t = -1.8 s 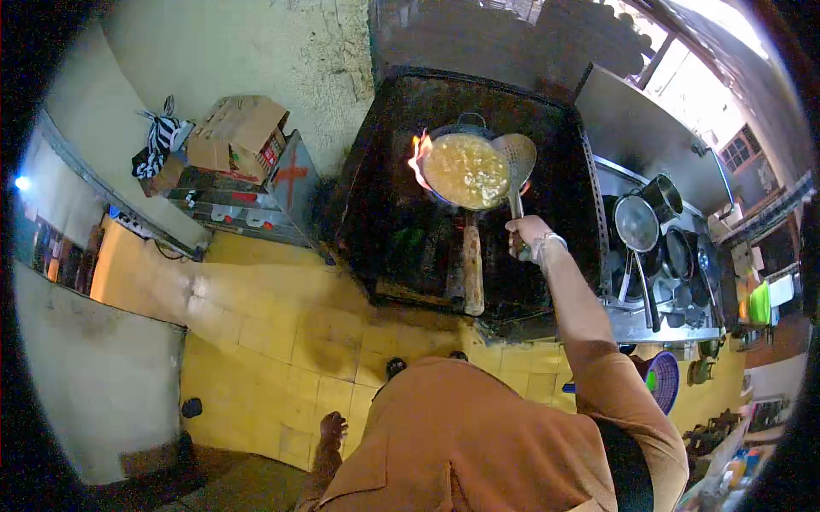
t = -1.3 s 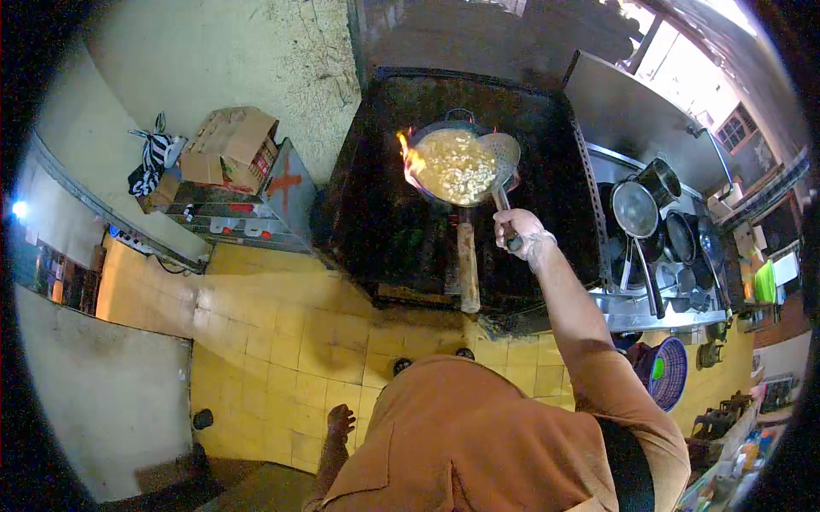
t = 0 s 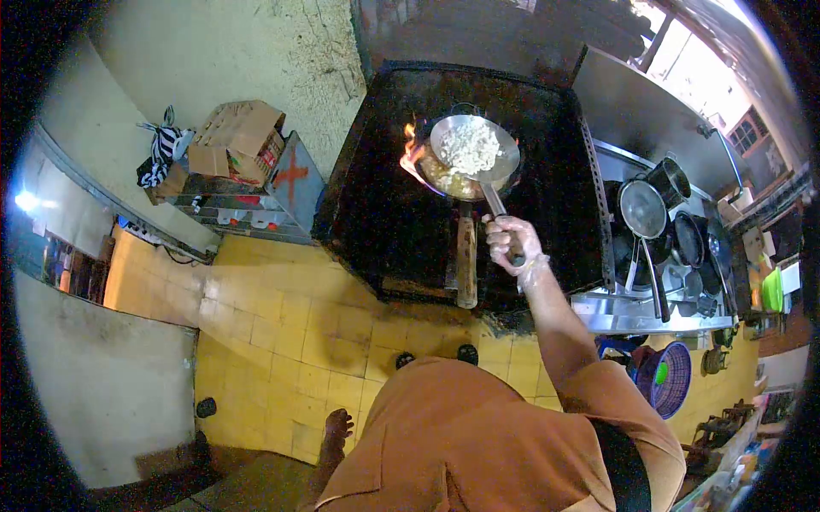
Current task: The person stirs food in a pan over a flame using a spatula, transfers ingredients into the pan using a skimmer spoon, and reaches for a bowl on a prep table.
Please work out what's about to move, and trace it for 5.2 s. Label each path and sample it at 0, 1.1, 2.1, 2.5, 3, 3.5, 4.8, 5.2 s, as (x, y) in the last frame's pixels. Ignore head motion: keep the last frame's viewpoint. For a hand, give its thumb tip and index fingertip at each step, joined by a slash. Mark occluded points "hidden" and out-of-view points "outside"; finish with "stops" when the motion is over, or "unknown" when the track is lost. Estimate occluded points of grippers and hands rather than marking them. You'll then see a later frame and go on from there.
perforated metal skimmer: (475, 154) (483, 152) (474, 156) (500, 156) (554, 155) (665, 155) (680, 206) (674, 205)
left hand: (345, 411)/(348, 411) (350, 408)/(353, 406) (344, 392)/(347, 391) (366, 393)/(370, 395) (524, 349)/(522, 348) (611, 320)/(609, 314) (639, 274)/(636, 277) (640, 273)/(638, 276)
right hand: (498, 222)/(489, 218) (501, 230)/(497, 226) (486, 229)/(487, 234) (515, 224)/(517, 231) (553, 218)/(558, 227) (679, 226)/(672, 230) (686, 266)/(687, 261) (680, 272)/(683, 265)

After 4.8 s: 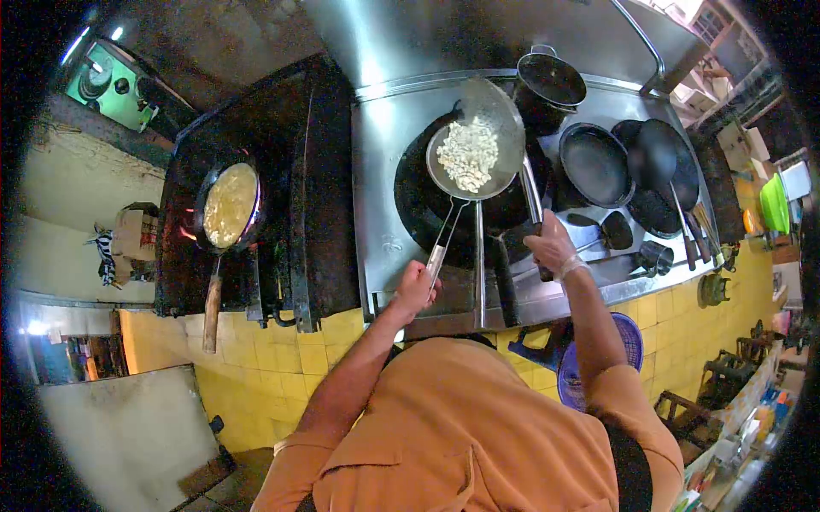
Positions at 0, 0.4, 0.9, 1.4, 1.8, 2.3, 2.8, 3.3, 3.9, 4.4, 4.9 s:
perforated metal skimmer: (495, 136) (484, 137) (473, 141) (468, 110) (184, 195) (186, 217) (179, 246) (180, 244) (181, 244) (179, 242) (152, 250)
left hand: (430, 269)/(428, 273) (428, 268)/(427, 272) (428, 267)/(428, 272) (417, 296)/(421, 288) (281, 371)/(289, 362) (284, 444)/(290, 444) (265, 418)/(269, 415) (280, 425)/(283, 422) (276, 425)/(280, 424) (276, 423)/(278, 428) (278, 424)/(281, 420)
right hand: (529, 238)/(539, 226) (520, 249)/(533, 233) (517, 252)/(529, 238) (479, 248)/(487, 236) (247, 273)/(256, 263) (221, 264)/(227, 264) (200, 276)/(202, 282) (202, 271)/(204, 276) (213, 293)/(214, 297) (210, 291)/(212, 298) (188, 293)/(191, 298)

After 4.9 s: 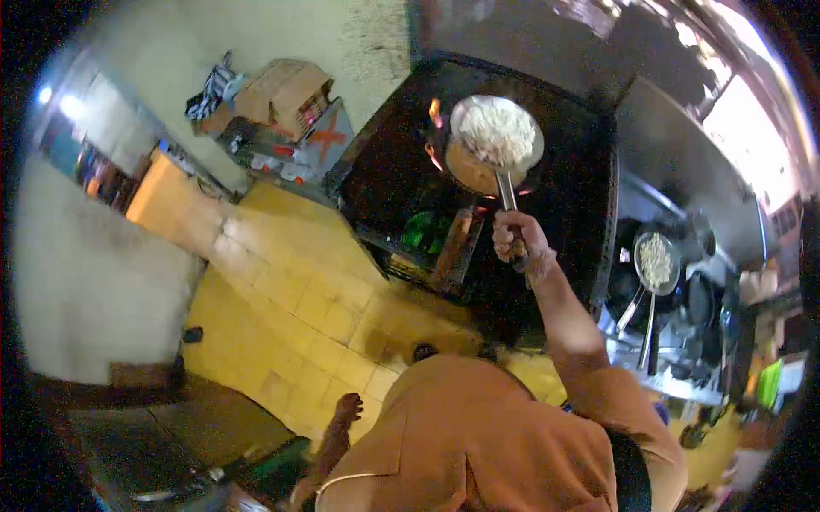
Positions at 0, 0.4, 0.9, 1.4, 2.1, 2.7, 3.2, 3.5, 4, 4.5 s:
perforated metal skimmer: (497, 137) (488, 119) (486, 108) (491, 120) (492, 138) (497, 151) (512, 148) (524, 131) (516, 129) (516, 143)
right hand: (507, 214)/(510, 223) (517, 205)/(508, 204) (518, 203)/(505, 200) (514, 213)/(510, 213) (504, 234)/(502, 230) (495, 217)/(495, 224) (503, 217)/(498, 221) (518, 211)/(519, 221) (513, 213)/(517, 226) (508, 214)/(511, 225)

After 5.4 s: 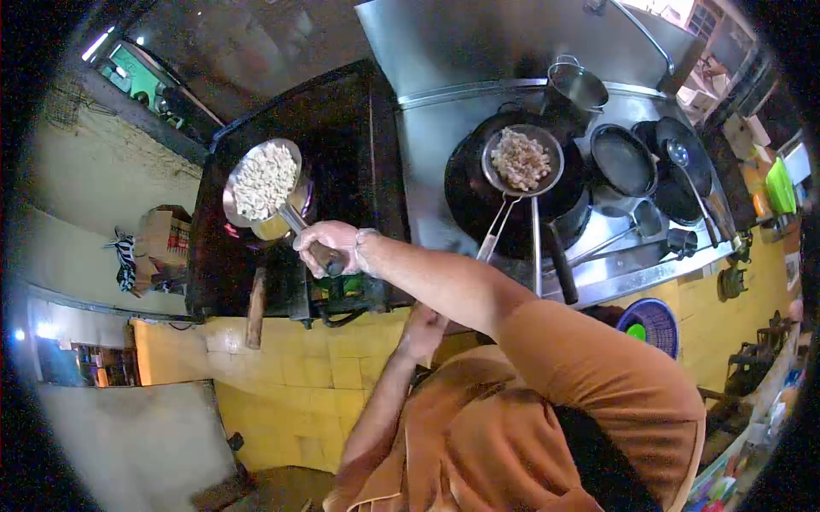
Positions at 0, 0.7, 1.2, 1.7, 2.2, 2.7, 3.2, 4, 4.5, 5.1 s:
perforated metal skimmer: (265, 183) (550, 144) (547, 147) (542, 140) (548, 137) (544, 122) (537, 131) (345, 116) (244, 187) (227, 236)
mesh strainer with wire handle: (521, 161) (505, 168) (514, 166) (517, 165) (516, 163) (520, 161) stops
left hand: (447, 311)/(450, 303) (485, 266)/(490, 263) (483, 266)/(487, 265) (482, 265)/(485, 264) (479, 264)/(482, 262) (472, 261)/(476, 258) (474, 258)/(476, 259) (375, 348)/(385, 342) (311, 439)/(316, 439) (291, 416)/(299, 415)
right hand: (299, 243)/(311, 252) (581, 231)/(583, 229) (576, 234)/(579, 228) (575, 224)/(581, 220) (584, 226)/(590, 219) (588, 199)/(594, 188) (605, 204)/(607, 192) (435, 214)/(437, 186) (289, 229)/(298, 214) (247, 262)/(250, 265)

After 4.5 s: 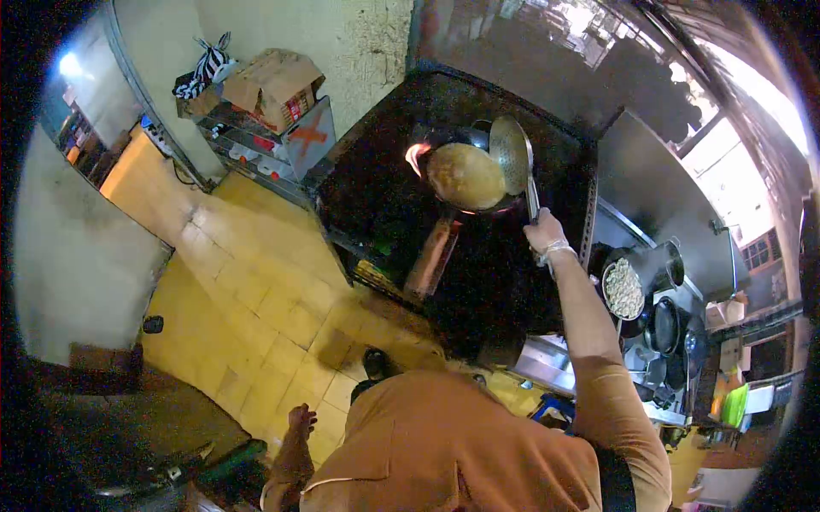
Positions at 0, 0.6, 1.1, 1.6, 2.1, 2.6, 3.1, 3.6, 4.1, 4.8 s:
perforated metal skimmer: (511, 156) (467, 175) (466, 162) (475, 165) (458, 165) (461, 157) (496, 164) (473, 173) (460, 159) (461, 155)
left hand: (307, 404)/(309, 405) (310, 372)/(314, 374) (306, 381)/(309, 384) (273, 336)/(277, 339) (280, 341)/(281, 344) (290, 335)/(295, 338) (421, 285)/(426, 291) (417, 280)/(422, 287) (411, 282)/(419, 292) (402, 283)/(411, 293)
right hand: (527, 226)/(538, 221) (470, 215)/(468, 219) (471, 216)/(469, 223) (490, 217)/(491, 225) (470, 213)/(470, 219) (471, 214)/(469, 217) (509, 227)/(514, 230) (484, 229)/(487, 234) (458, 212)/(455, 216) (455, 225)/(455, 227)

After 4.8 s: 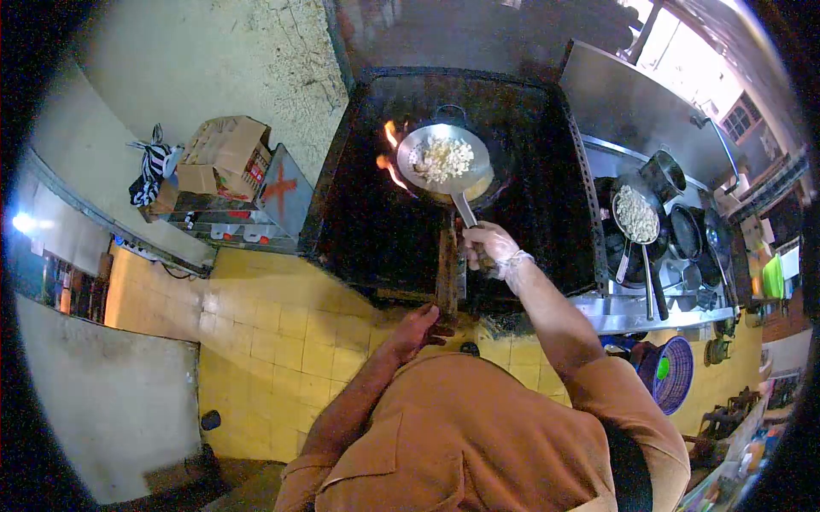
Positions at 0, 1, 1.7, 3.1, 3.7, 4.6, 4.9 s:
perforated metal skimmer: (443, 160) (432, 167) (453, 164) (471, 148) (473, 163) (518, 154) (585, 151)
left hand: (438, 308)/(448, 311) (438, 307)/(449, 309) (439, 308)/(449, 311) (377, 411)/(381, 413) (386, 402)/(385, 401) (398, 400)/(397, 397) (487, 364)/(483, 355)
right hand: (465, 232)/(465, 234) (478, 222)/(465, 229) (478, 221)/(479, 224) (501, 209)/(503, 212) (494, 231)/(496, 234) (513, 227)/(516, 235) (587, 217)/(584, 220)

